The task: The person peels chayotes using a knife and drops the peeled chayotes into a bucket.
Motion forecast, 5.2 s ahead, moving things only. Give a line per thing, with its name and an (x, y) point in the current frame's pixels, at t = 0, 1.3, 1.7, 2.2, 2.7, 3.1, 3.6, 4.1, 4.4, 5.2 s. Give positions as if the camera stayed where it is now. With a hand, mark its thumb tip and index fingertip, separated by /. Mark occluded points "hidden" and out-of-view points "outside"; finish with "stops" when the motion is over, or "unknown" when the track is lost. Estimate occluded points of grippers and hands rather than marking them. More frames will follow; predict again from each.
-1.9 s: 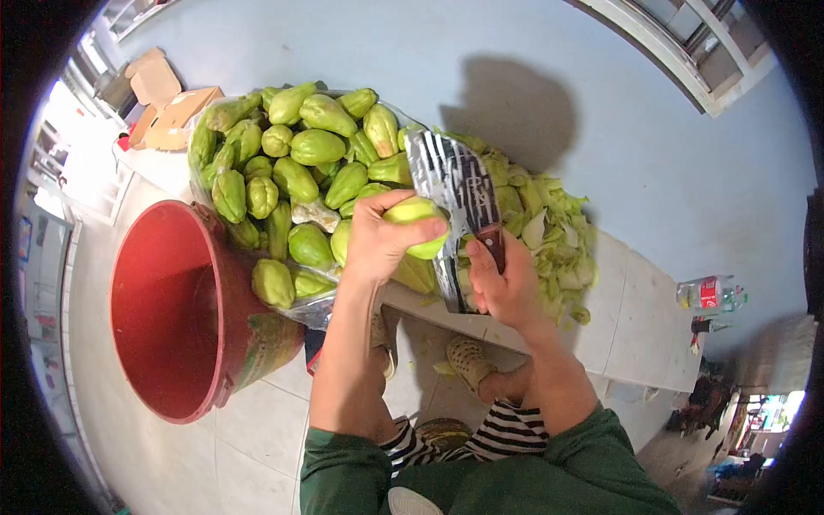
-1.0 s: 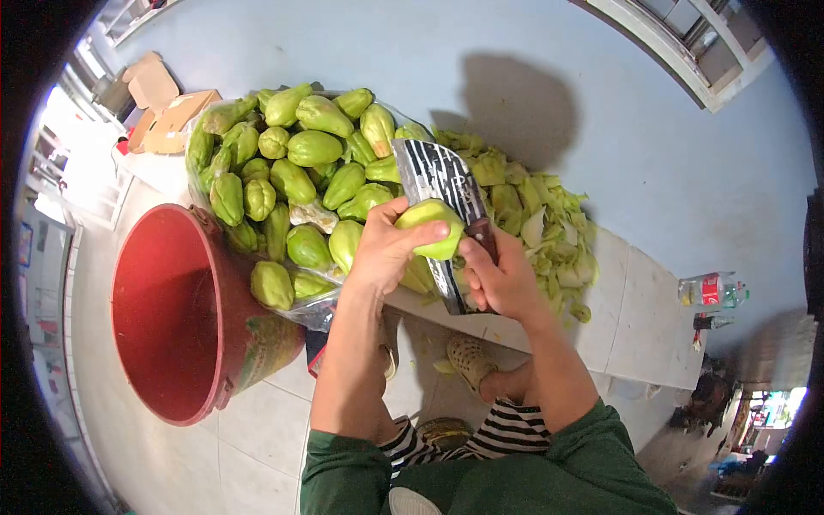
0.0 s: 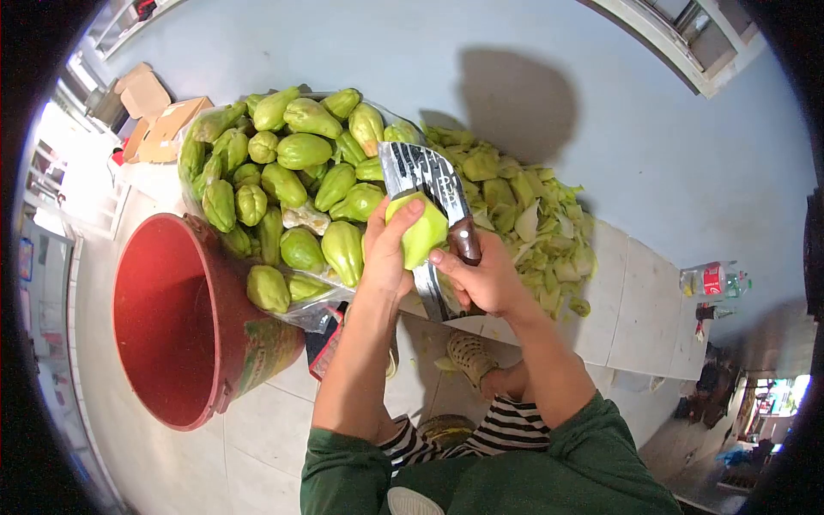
cleaver with striped blade and wooden handle: (435, 196) (475, 215) (495, 205) (527, 183) (503, 171) (488, 171) (453, 192) (436, 216) (440, 213) (444, 192)
peeled chayote half: (413, 232) (394, 213) (402, 213) (417, 211) (373, 192) (357, 199) (367, 203) (371, 209) (376, 209) (412, 219)
peeled chayote half: (427, 225) (475, 185) (498, 179) (485, 182) (453, 311) stops
left hand: (421, 205)/(421, 194) (365, 192)/(386, 183) (395, 208)/(396, 195) (417, 202)/(414, 189) (360, 193)/(375, 177) (341, 191)/(357, 172) (326, 175)/(371, 168) (342, 173)/(372, 168) (350, 166)/(383, 166) (384, 177)/(420, 174)
right hand: (431, 255)/(448, 269) (488, 198)/(487, 217) (509, 191)/(511, 206) (525, 181)/(524, 195) (493, 193)/(499, 200) (482, 203)/(489, 209) (485, 204)/(478, 223) (471, 230)/(468, 242) (477, 226)/(475, 240) (474, 211)/(471, 231)

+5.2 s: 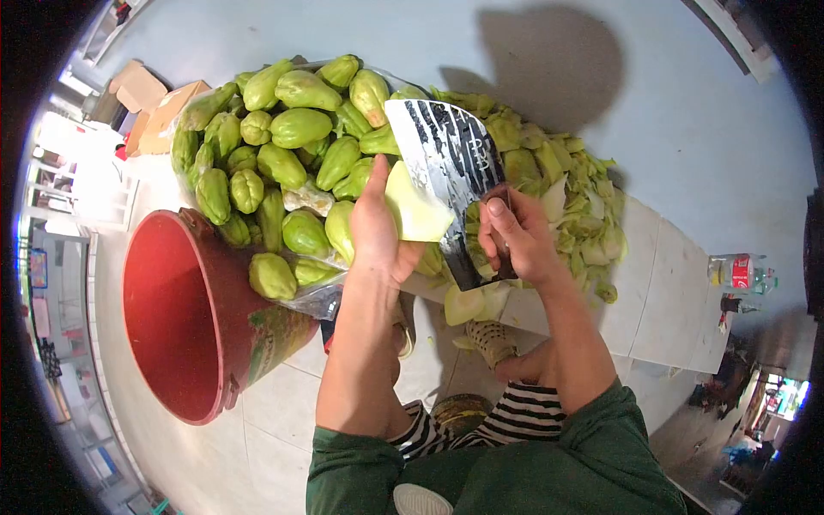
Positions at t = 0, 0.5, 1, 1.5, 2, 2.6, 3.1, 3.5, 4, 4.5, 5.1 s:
cleaver with striped blade and wooden handle: (453, 174) (457, 167) (452, 173) (410, 274) (402, 296) (370, 266) (384, 241) (423, 205) (548, 153) (431, 215) (422, 240)
peeled chayote half: (416, 206) (423, 205) (416, 215) (380, 200) (365, 222) (351, 208) (400, 203) (386, 204) (397, 208) (407, 170) (403, 187)
left hand: (379, 158)/(425, 151) (393, 158)/(430, 149) (377, 158)/(420, 149) (296, 206)/(365, 159) (285, 241)/(348, 186) (286, 218)/(335, 178) (361, 192)/(387, 171) (334, 178)/(386, 163) (351, 177)/(407, 169) (370, 184)/(382, 178) (370, 180)/(385, 174)
right hand: (490, 199)/(487, 220) (489, 197)/(481, 220) (491, 208)/(485, 224) (459, 314)/(470, 302) (458, 324)/(470, 322) (427, 300)/(438, 296) (441, 283)/(449, 276) (452, 264)/(465, 251) (533, 187)/(537, 198) (471, 254)/(491, 242) (477, 267)/(493, 253)

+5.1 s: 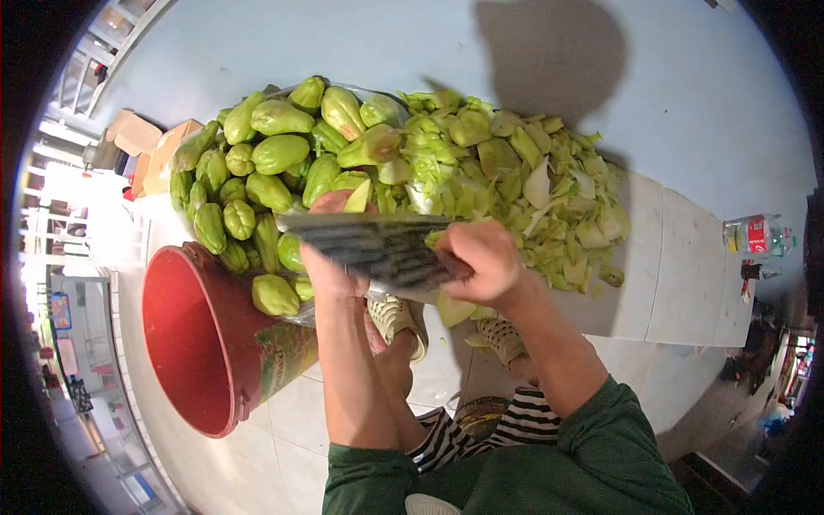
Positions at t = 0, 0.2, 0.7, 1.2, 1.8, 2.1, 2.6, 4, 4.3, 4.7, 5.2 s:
cleaver with striped blade and wooden handle: (373, 250) (399, 207) (421, 180) (432, 198) (446, 203) (448, 196) (450, 176) (567, 133) (562, 133) (498, 175) (451, 198)
peeled chayote half: (358, 200) (346, 228) (380, 253) (405, 239) (377, 223) (363, 216) (312, 225) hidden hidden hidden hidden
peeled chayote half: (455, 309) (455, 309) (455, 309) (455, 309) (455, 309) (455, 309) (455, 309) (473, 298) (451, 219) (400, 199) (373, 196)
left hand: (324, 199)/(341, 190) (327, 202)/(343, 196) (378, 226)/(371, 186) (424, 242)/(414, 182) (413, 236)/(408, 171) (387, 221)/(359, 168) (291, 203)/(331, 173) (473, 314)/(472, 276) (446, 215)/(451, 207) (373, 199)/(406, 173) (335, 174)/(369, 158)
right hand: (434, 270)/(447, 254) (439, 235)/(457, 229) (454, 220)/(462, 206) (466, 234)/(468, 215) (476, 232)/(481, 226) (477, 234)/(484, 219) (480, 218)/(491, 203) (571, 176)/(580, 179) (564, 177)/(576, 186) (533, 203)/(522, 217) (497, 215)/(490, 232)

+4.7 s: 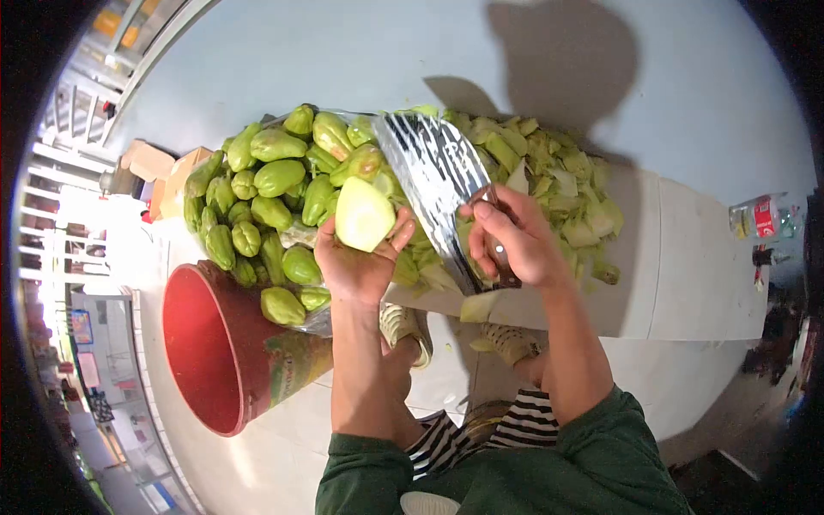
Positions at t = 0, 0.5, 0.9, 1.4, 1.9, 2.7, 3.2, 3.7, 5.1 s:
cleaver with striped blade and wooden handle: (442, 184) (406, 209) (398, 205) (404, 194) (399, 199) (361, 239) (336, 286) (335, 265) (391, 224)
peeled chayote half: (364, 214) (343, 212) (357, 218) (373, 228) (376, 223) (311, 224) (296, 231) (318, 227) (326, 238)
left hand: (340, 216)/(367, 190) (307, 197)/(337, 181) (319, 202)/(349, 185) (333, 198)/(369, 179) (340, 202)/(362, 190) (262, 226)/(293, 193) (246, 245)/(272, 204) (290, 229)/(301, 205) (279, 214)/(320, 203)
right hand: (476, 207)/(471, 220) (445, 221)/(445, 237) (433, 225)/(436, 242) (441, 217)/(442, 237) (429, 227)/(438, 246) (405, 261)/(414, 245) (381, 317)/(375, 293) (379, 302)/(381, 284) (429, 238)/(430, 260)

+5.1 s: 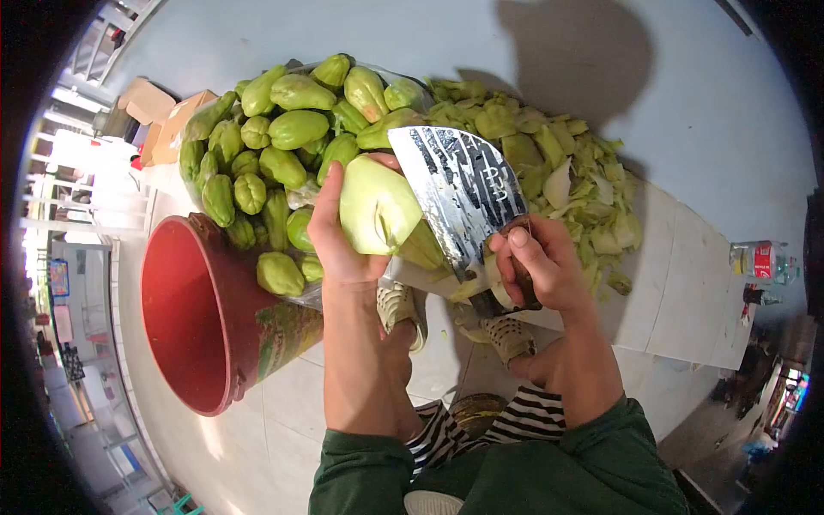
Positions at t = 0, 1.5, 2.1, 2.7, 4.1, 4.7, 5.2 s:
cleaver with striped blade and wooden handle: (463, 202) (467, 180) (463, 176) (582, 142) (415, 211) (388, 237) (389, 234)
peeled chayote half: (380, 205) (422, 216) (446, 218) (407, 197) (369, 192) (354, 189) (365, 185)
left hand: (324, 166)/(383, 161) (367, 171)/(416, 152) (402, 163)/(428, 174) (355, 163)/(414, 154) (312, 175)/(369, 154) (293, 198)/(335, 156) (310, 195)/(348, 155)
right hand: (511, 226)/(498, 249) (505, 224)/(493, 254) (498, 223)/(486, 246) (585, 158)/(571, 178) (452, 258)/(471, 242) (429, 287)/(436, 258) (430, 286)/(437, 256)

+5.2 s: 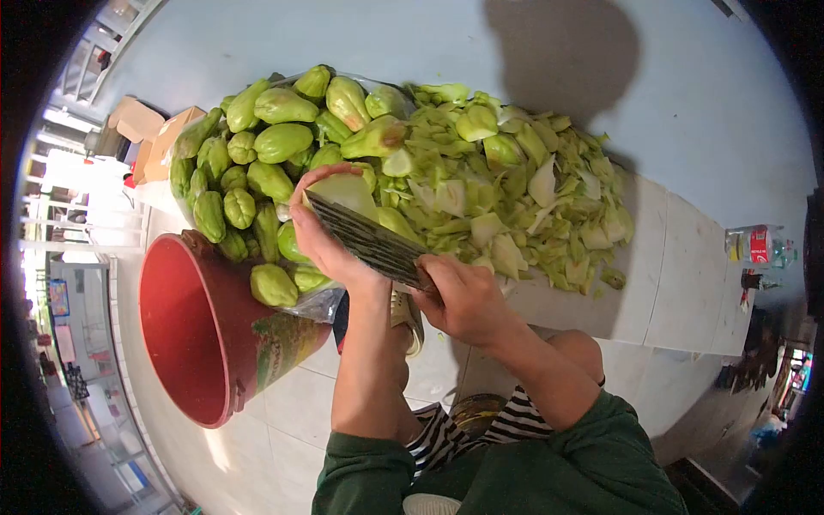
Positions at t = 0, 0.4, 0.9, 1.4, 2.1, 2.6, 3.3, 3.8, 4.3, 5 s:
cleaver with striped blade and wooden handle: (371, 243) (417, 212) (419, 217) (473, 181) (552, 155) (539, 150) (521, 152) (527, 149) (505, 148) (446, 172)
peeled chayote half: (342, 197) (349, 205) (346, 204) (316, 206) hidden hidden hidden hidden hidden hidden
whole chayote with a whitish patch: (290, 243) (290, 243) (290, 243) (290, 243) (290, 243) (290, 243) (296, 238) (283, 221) (366, 198) (370, 197)
left hand: (289, 211)/(325, 169) (294, 191)/(330, 162) (292, 187)/(328, 161) (273, 194)/(310, 166) (215, 324)/(220, 323) (296, 255)/(280, 241) (305, 226)/(266, 231) (251, 213)/(286, 194) (350, 200)/(370, 165) (368, 225)/(384, 159)
right hand: (414, 292)/(419, 262) (435, 264)/(443, 263) (446, 252)/(456, 259) (478, 205)/(482, 230) (546, 168)/(543, 189) (531, 168)/(532, 192) (511, 174)/(514, 195) (518, 173)/(521, 192) (503, 195)/(515, 204) (461, 223)/(482, 220)

